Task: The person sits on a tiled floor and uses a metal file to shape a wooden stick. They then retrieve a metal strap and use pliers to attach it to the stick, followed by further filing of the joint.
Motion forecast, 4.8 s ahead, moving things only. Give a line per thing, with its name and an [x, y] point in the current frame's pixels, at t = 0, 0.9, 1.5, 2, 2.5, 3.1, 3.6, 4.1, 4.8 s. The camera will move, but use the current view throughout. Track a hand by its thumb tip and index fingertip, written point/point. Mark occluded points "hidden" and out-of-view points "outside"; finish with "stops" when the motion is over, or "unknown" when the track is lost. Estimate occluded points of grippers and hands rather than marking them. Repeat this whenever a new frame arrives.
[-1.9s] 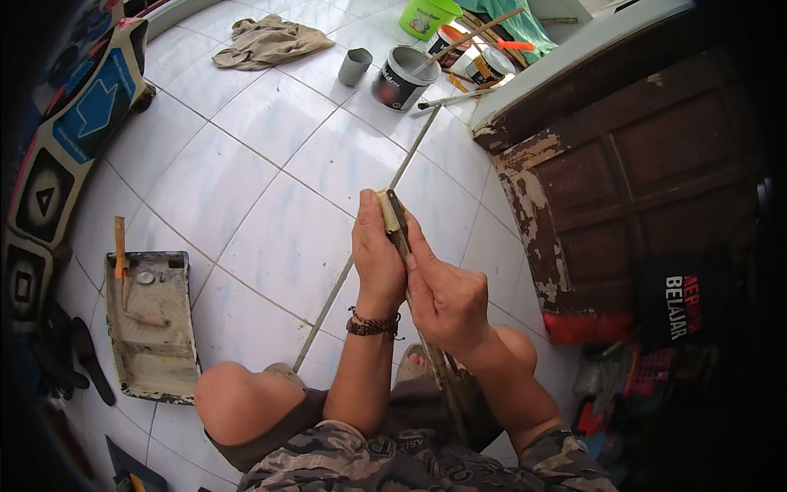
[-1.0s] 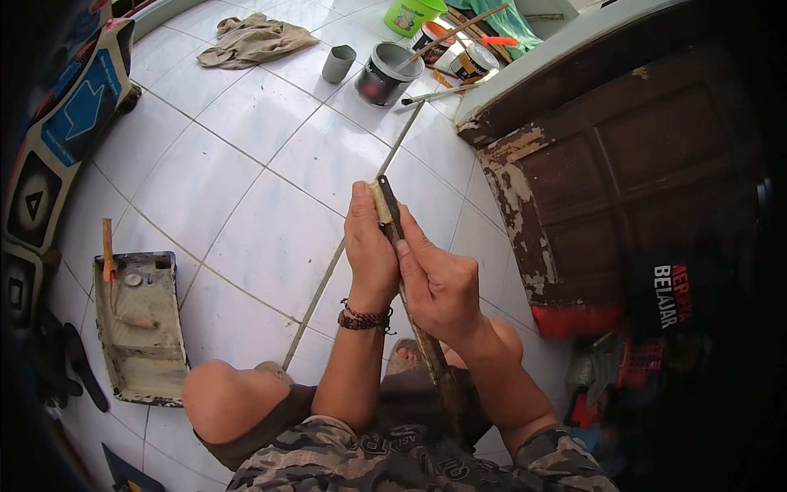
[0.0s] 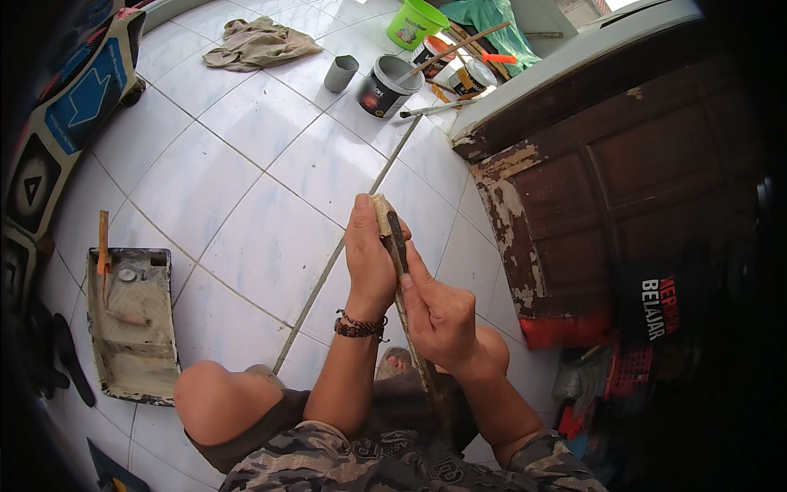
dark hacksaw blade with handle: [402, 263] [389, 221] [396, 237] [389, 227] [390, 228] [394, 225] [393, 220] [395, 236] [403, 257]
right hand: [403, 267]/[407, 228] [394, 235]/[394, 192] [401, 255]/[403, 214] [398, 247]/[398, 206] [394, 251]/[400, 200] [403, 255]/[405, 212] [402, 242]/[401, 198] [402, 251]/[403, 209] [405, 264]/[406, 222]

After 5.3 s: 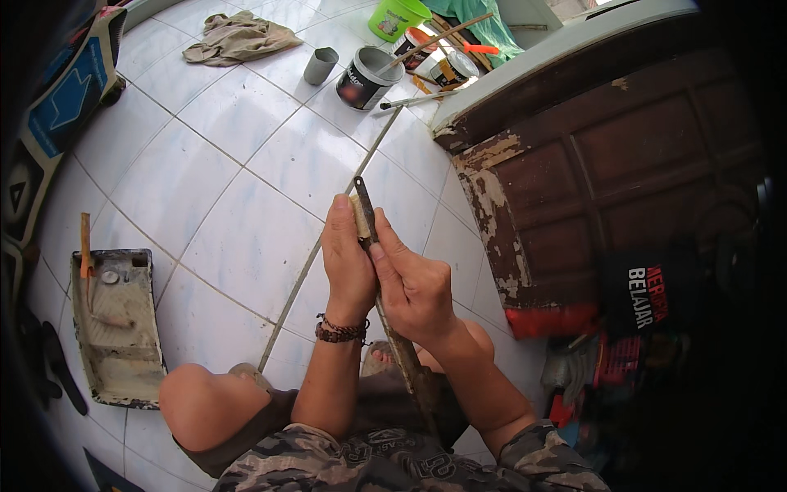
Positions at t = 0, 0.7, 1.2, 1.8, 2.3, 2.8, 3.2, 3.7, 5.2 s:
dark hacksaw blade with handle: [373, 234] [375, 227] [379, 240] [379, 229] [378, 250] [365, 201] [384, 248] [375, 234] [382, 253]
right hand: [379, 255]/[381, 214] [381, 241]/[381, 198] [377, 237]/[379, 196] [380, 236]/[380, 197] [380, 244]/[382, 203] [372, 220]/[373, 179] [381, 249]/[384, 210] stops

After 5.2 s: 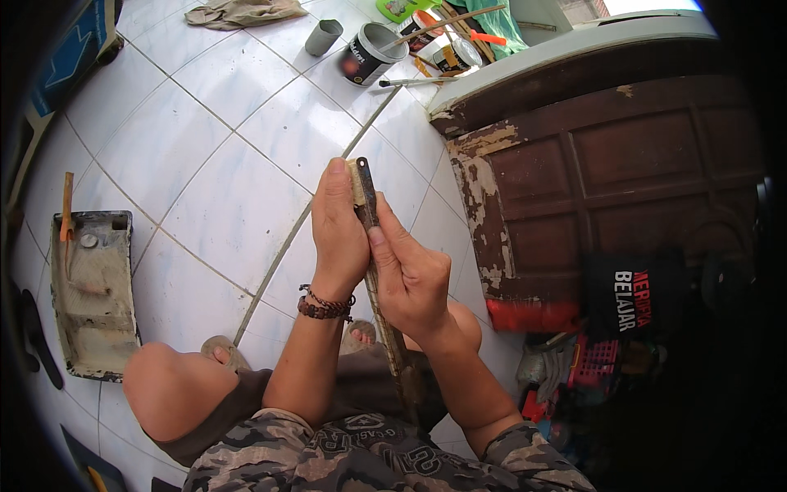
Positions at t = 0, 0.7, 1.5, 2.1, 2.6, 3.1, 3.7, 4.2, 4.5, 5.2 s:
wooden stick with pale taped end: [385, 322] [379, 292] [376, 273] [375, 288] [379, 287] [380, 295] [385, 295] [388, 303] [390, 298] [383, 301]
dark hacksaw blade with handle: [373, 219] [395, 254] [382, 239] [375, 222] [383, 223] [383, 221] [378, 174] [379, 193] [376, 176] [378, 204]
right hand: [373, 217]/[378, 174] [397, 270]/[403, 231] [382, 260]/[390, 214] [382, 240]/[388, 193] [386, 239]/[397, 244] [384, 237]/[392, 220] [382, 190]/[384, 180] [384, 201]/[385, 189] [382, 192]/[381, 180] [383, 205]/[382, 194]

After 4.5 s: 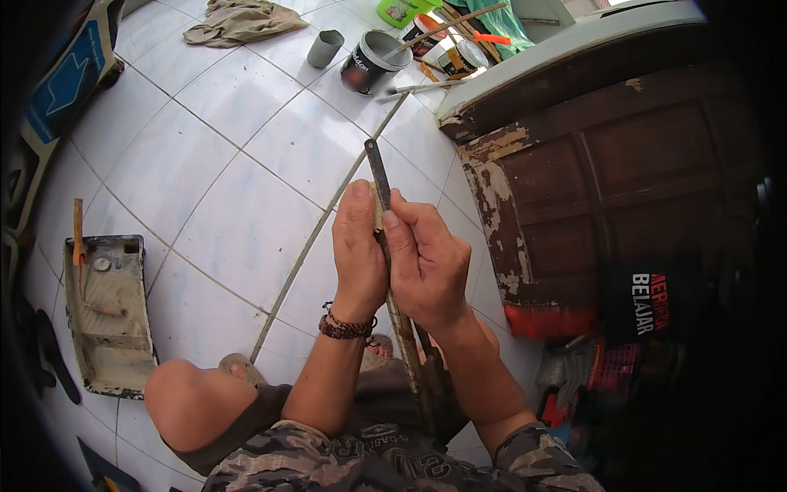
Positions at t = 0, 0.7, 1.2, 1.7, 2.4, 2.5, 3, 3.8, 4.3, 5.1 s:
dark hacksaw blade with handle: [386, 204] [388, 234] [379, 186] [386, 190] [376, 201] [367, 170] [380, 201] [380, 232] [380, 233] [376, 223]
left hand: [347, 186]/[382, 210] [348, 192]/[385, 216] [351, 194]/[383, 214] [351, 194]/[384, 217] [346, 195]/[373, 221] [347, 193]/[374, 219] [350, 190]/[378, 213] [343, 196]/[372, 216] [344, 196]/[373, 215] [346, 203]/[375, 219]
right hand: [392, 220]/[391, 207] [393, 236]/[392, 224] [386, 216]/[386, 197] [387, 223]/[388, 205] [376, 215]/[376, 199] [373, 200]/[372, 186] [382, 203]/[378, 190] [377, 226]/[374, 208] [377, 219]/[374, 204] [375, 216]/[372, 202]

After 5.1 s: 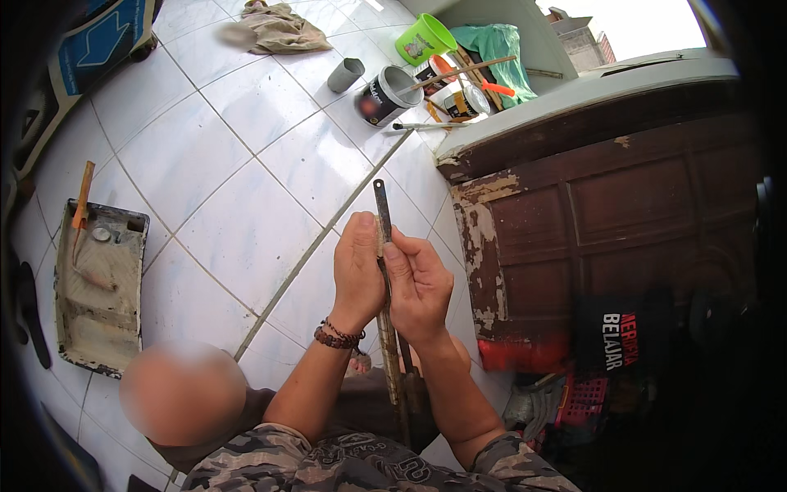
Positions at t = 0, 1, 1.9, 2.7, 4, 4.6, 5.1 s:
wooden stick with pale taped end: [386, 335] [385, 331] [390, 342] [386, 340] [394, 315] [407, 353] [394, 348]
dark hacksaw blade with handle: [386, 236] [378, 210] [379, 190] [370, 210] [415, 260] [395, 228] [395, 264]
left hand: [363, 215]/[383, 234] [354, 212]/[379, 233] [354, 214]/[380, 240] [338, 205]/[370, 230] [345, 207]/[386, 234] [357, 211]/[385, 234] [359, 213]/[383, 240]
right hand: [387, 229]/[384, 218] [381, 220]/[381, 207] [381, 220]/[380, 209] [373, 213]/[372, 202] [417, 273]/[417, 260] [397, 247]/[400, 233] [398, 267]/[397, 255]

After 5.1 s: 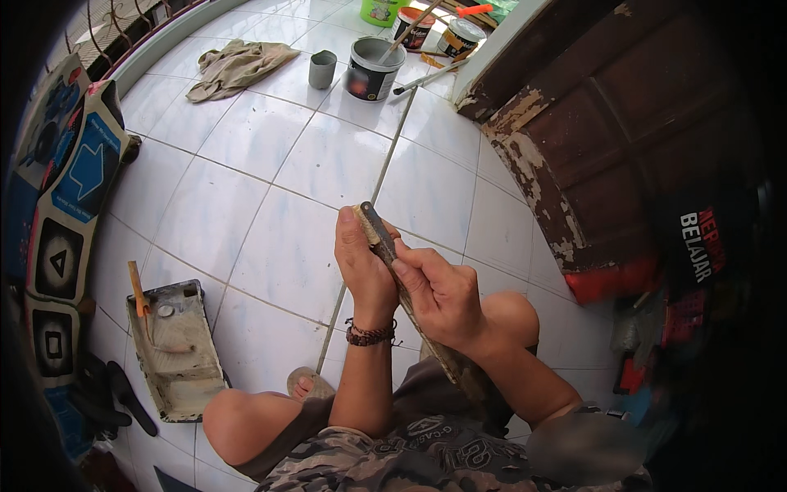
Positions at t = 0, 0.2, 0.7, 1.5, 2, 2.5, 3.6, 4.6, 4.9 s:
wooden stick with pale taped end: [424, 337] [429, 331] [414, 313] [423, 312] [422, 311] [424, 310] [417, 308] [403, 309] [407, 312]
dark hacksaw blade with handle: [391, 251] [375, 215] [404, 257] [410, 256] [408, 255] [412, 251] [402, 257] [382, 250] [394, 269]
left hand: [340, 212]/[379, 227] [349, 216]/[386, 230] [343, 210]/[386, 222] [346, 209]/[387, 217] [346, 208]/[391, 224] [350, 207]/[391, 219] [341, 208]/[380, 221] [326, 205]/[368, 219] [322, 206]/[365, 223]
right hand: [394, 253]/[391, 240] [384, 229]/[381, 203] [426, 307]/[432, 299] [443, 317]/[439, 273] [438, 324]/[434, 277] [440, 319]/[435, 273] [428, 314]/[422, 265] [416, 313]/[407, 263] [422, 328]/[412, 277]

